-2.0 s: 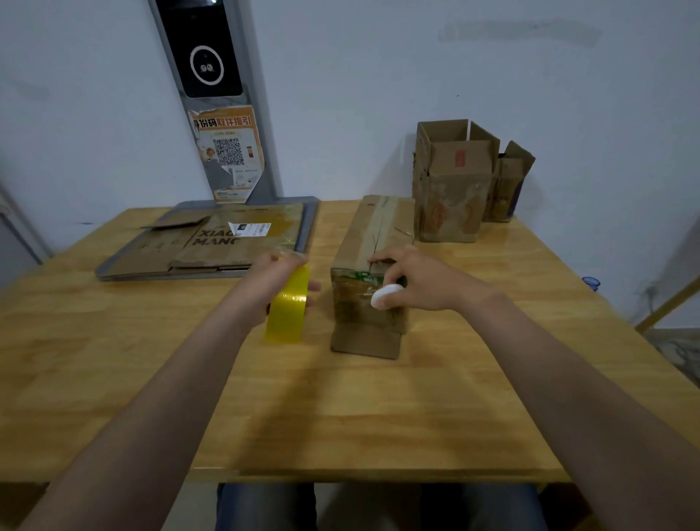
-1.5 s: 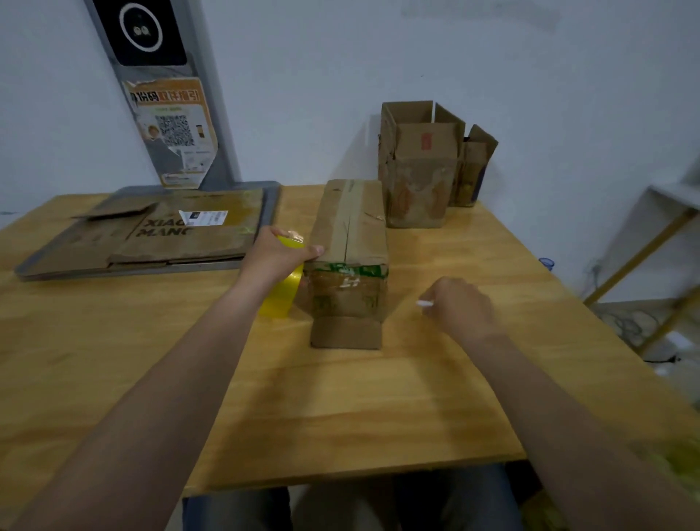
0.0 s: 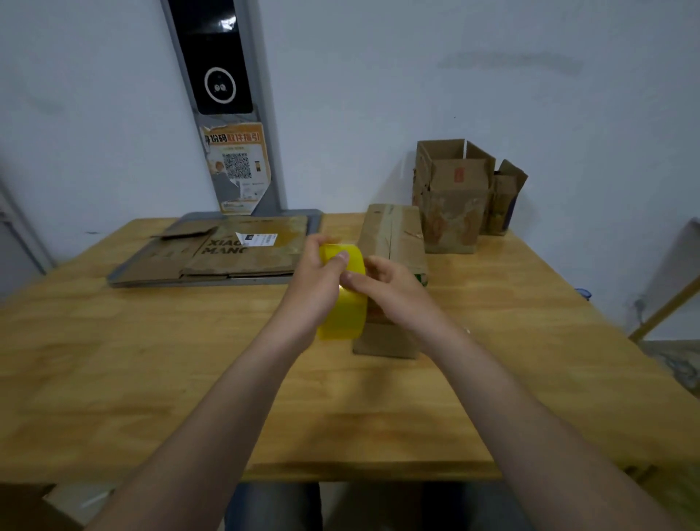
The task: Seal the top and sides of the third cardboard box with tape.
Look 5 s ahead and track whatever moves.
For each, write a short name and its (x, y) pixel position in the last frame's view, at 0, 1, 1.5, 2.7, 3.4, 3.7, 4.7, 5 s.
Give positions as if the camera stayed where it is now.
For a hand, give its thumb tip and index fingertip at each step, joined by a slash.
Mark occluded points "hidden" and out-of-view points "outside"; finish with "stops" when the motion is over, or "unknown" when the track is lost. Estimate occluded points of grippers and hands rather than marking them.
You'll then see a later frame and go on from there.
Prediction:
cardboard box with green print: (390, 268) (390, 268) (390, 268) (390, 268) (390, 268) (390, 268) (362, 272) (364, 265)
yellow tape roll: (343, 292) (419, 285) (430, 272) (453, 310) (455, 267) (442, 271) (417, 281) (420, 284)
left hand: (339, 253)/(339, 239) (410, 237)/(399, 221) (401, 231)/(404, 234) (360, 226)/(359, 233) (330, 249)/(333, 255) (338, 261)/(340, 266) (324, 261)/(334, 242) (399, 294)/(395, 264)
right hand: (339, 276)/(339, 269) (413, 273)/(418, 279) (428, 261)/(426, 265) (440, 292)/(446, 305) (442, 235)/(471, 262) (432, 241)/(458, 265) (409, 252)/(435, 278) (405, 252)/(429, 274)

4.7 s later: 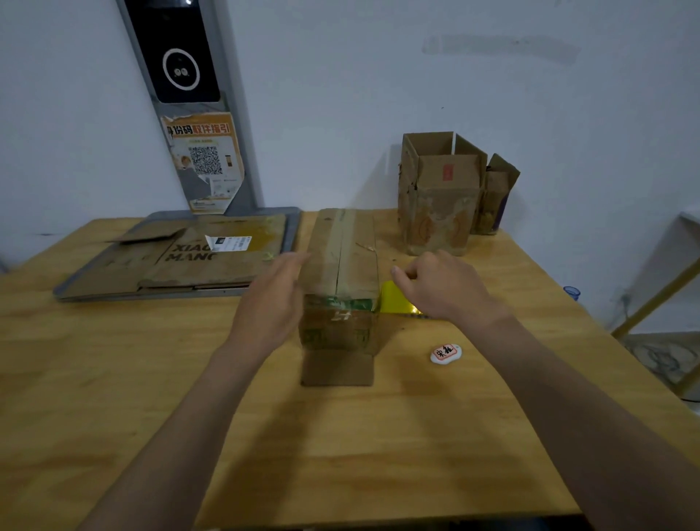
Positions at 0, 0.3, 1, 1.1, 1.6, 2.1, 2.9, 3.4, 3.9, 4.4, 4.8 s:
cardboard box with green print: (340, 292) (343, 282) (340, 287) (341, 285) (339, 290) (328, 287) (322, 286) (314, 286) (315, 275) (331, 250) (329, 196)
yellow tape roll: (405, 298) (408, 301) (401, 300) (400, 301) (394, 301) (375, 309) (376, 307) (388, 316) (381, 332) (366, 336) (282, 259)
left hand: (297, 278)/(309, 254) (384, 315)/(380, 278) (345, 279)/(305, 253) (372, 289)/(332, 252) (334, 296)/(326, 259) (345, 284)/(332, 258) (336, 286)/(328, 258) (300, 299)/(258, 264) (304, 293)/(282, 257) (299, 254)/(270, 199) (296, 200)/(265, 190)
right hand: (395, 264)/(425, 294) (391, 266)/(418, 290) (385, 268)/(422, 293) (385, 268)/(420, 294) (382, 268)/(413, 296) (355, 284)/(389, 306) (351, 295)/(382, 299) (351, 298)/(366, 281) (344, 297)/(302, 231) (334, 303)/(287, 229) (299, 188)/(318, 125)

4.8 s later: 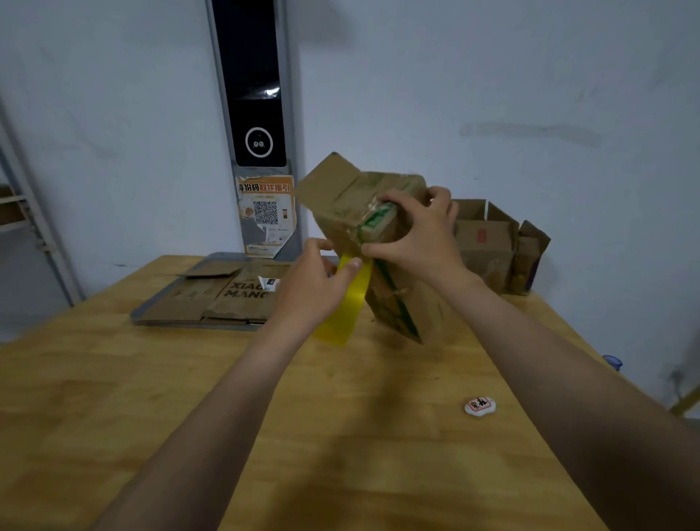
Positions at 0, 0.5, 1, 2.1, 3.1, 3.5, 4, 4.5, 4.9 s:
cardboard box with green print: (388, 254) (411, 296) (410, 303) (413, 303) (413, 303) (411, 307) stops
yellow tape roll: (343, 301) (370, 301) (360, 300) (354, 327) (352, 328) (349, 329) (350, 327) (334, 330) (331, 255)
small white box cutter: (479, 406) (479, 406) (479, 406) (479, 406) (479, 329) (412, 246) (403, 265) (421, 286) (420, 280)
left hand: (360, 254)/(334, 245) (383, 270)/(367, 244) (404, 255)/(390, 246) (392, 278)/(400, 289) (396, 278)/(398, 285) (389, 272)/(392, 284) (385, 271)/(387, 288) (365, 275)/(374, 288) (365, 215)/(344, 226)
right hand: (363, 246)/(380, 199) (401, 250)/(422, 217) (409, 241)/(419, 225) (475, 295)/(463, 294) (476, 319)/(467, 321) (397, 245)/(408, 245) (391, 257)/(408, 267) (410, 285)/(432, 295) (399, 280)/(396, 248)

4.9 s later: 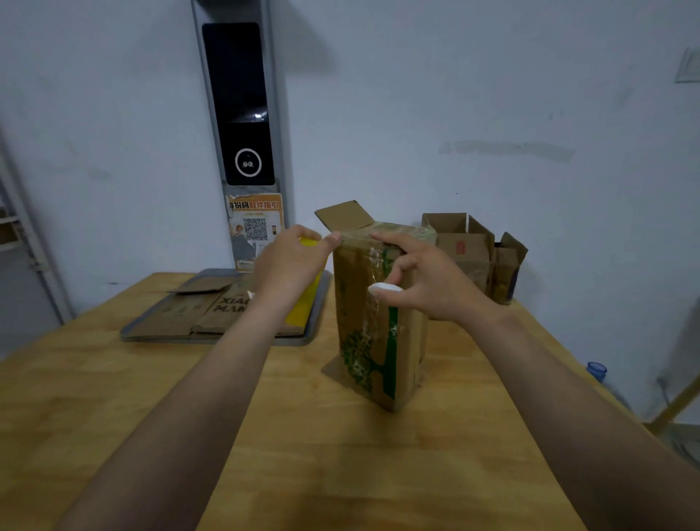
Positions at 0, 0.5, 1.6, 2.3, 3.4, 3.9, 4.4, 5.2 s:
cardboard box with green print: (381, 314) (396, 308) (382, 310) (381, 310) (355, 326) (365, 374) (370, 362) (381, 395)
yellow tape roll: (308, 268) (319, 293) (304, 297) (320, 318) (300, 312) (310, 360) (317, 341) (369, 333)
small white box cutter: (386, 290) (418, 287) (420, 415) stops
left hand: (339, 231)/(321, 241) (370, 237)/(335, 256) (338, 246)/(324, 254) (327, 279)/(317, 268) (303, 274)/(306, 257) (346, 331)/(318, 311) (338, 315)/(321, 299) (364, 283)/(375, 279)
right hand: (369, 291)/(365, 261) (410, 288)/(412, 285) (378, 248)/(378, 241) (428, 243)/(421, 225) (380, 286)/(382, 290) (377, 337)/(381, 324) (384, 337)/(383, 337) (352, 332)/(356, 341)

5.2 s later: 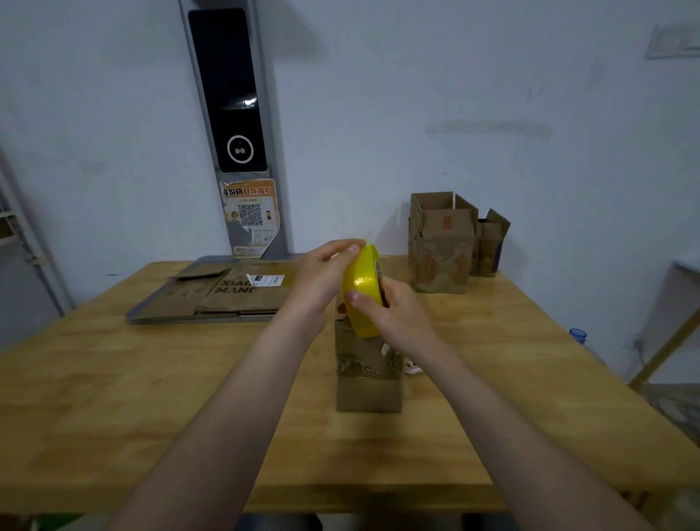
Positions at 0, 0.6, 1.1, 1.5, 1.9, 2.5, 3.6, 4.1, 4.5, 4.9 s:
cardboard box with green print: (369, 345) (369, 345) (369, 345) (369, 345) (369, 345) (366, 306) (370, 296) (371, 295) (368, 294) (365, 290)
yellow tape roll: (363, 290) (392, 309) (415, 305) (457, 318) (444, 322) (427, 323) (422, 322) (418, 320) (413, 321) (409, 321)
left hand: (357, 247)/(367, 243) (368, 265)/(350, 234) (340, 251)/(342, 251) (322, 298)/(322, 300) (321, 312)/(323, 313) (325, 310)/(321, 315) (378, 318)/(367, 296) (372, 301)/(341, 287) (379, 320)/(363, 287) (355, 308)/(333, 287)
right hand: (348, 289)/(352, 298) (372, 297)/(385, 314) (410, 305)/(416, 312) (426, 289)/(471, 311) (414, 294)/(452, 312) (407, 299)/(440, 317) (405, 298)/(432, 321) (402, 300)/(432, 321) (400, 300)/(428, 322) (396, 302)/(427, 322)

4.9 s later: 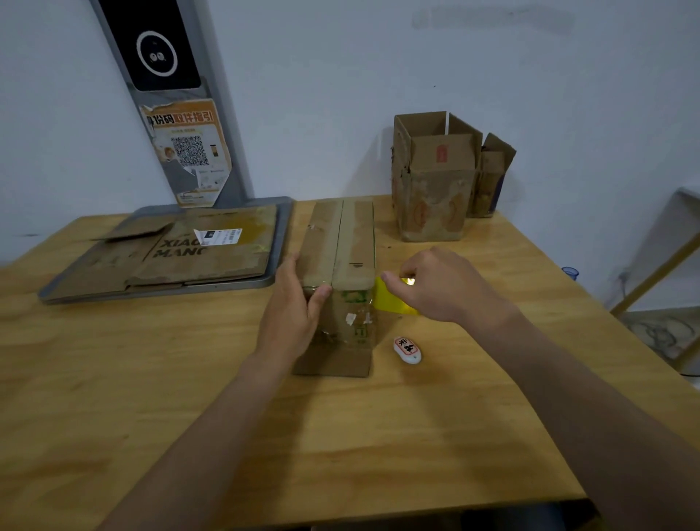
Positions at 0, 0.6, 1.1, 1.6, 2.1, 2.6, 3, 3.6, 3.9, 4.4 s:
cardboard box with green print: (337, 282) (328, 277) (327, 278) (316, 282) (300, 258) (279, 216) (284, 180) (325, 209) (324, 252) (312, 253)
yellow tape roll: (401, 296) (385, 307) (394, 297) (373, 298) (365, 313) (290, 311) (298, 285) (255, 195) (266, 226) (219, 269)
left hand: (328, 282)/(299, 251) (345, 280)/(345, 254) (345, 279)/(346, 255) (304, 273)/(279, 237) (278, 254)/(263, 214) (250, 181)/(243, 139) (229, 170)/(207, 132) (300, 126)/(283, 103) (316, 172)/(310, 173) (281, 202)/(272, 212)
right hand: (383, 271)/(424, 295) (372, 296)/(385, 301) (374, 288)/(407, 292) (344, 284)/(375, 286) (327, 297)/(345, 239) (285, 265)/(254, 159) (279, 232)/(260, 143) (310, 124)/(332, 77) (321, 166)/(314, 125) (299, 152)/(298, 143)

